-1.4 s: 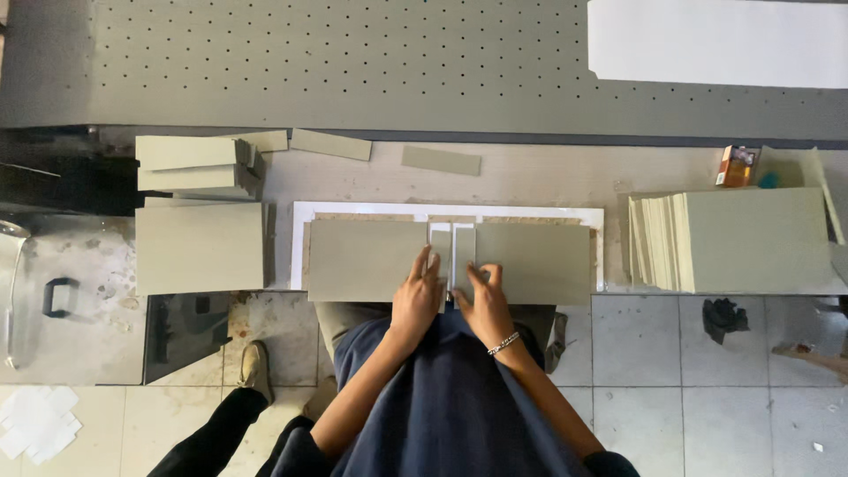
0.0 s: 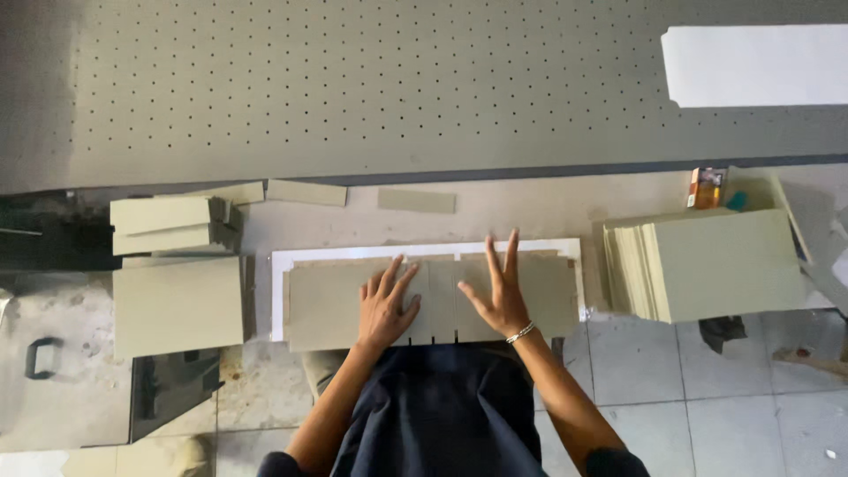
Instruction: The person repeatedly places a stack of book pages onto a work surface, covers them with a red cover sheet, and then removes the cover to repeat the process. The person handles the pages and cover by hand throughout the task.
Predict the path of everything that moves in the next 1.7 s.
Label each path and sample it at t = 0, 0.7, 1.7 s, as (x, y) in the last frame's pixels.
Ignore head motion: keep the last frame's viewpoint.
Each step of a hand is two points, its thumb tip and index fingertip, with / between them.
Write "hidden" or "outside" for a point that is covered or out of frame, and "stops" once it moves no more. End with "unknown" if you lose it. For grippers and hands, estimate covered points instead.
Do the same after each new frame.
white paper cover sheet: (758, 65) (758, 65) (520, 164)
left hand: (416, 296)/(417, 267) (421, 308)/(417, 271) (439, 222)/(444, 221)
right hand: (463, 280)/(490, 231) (682, 101)/(732, 78) (462, 234)/(456, 212)

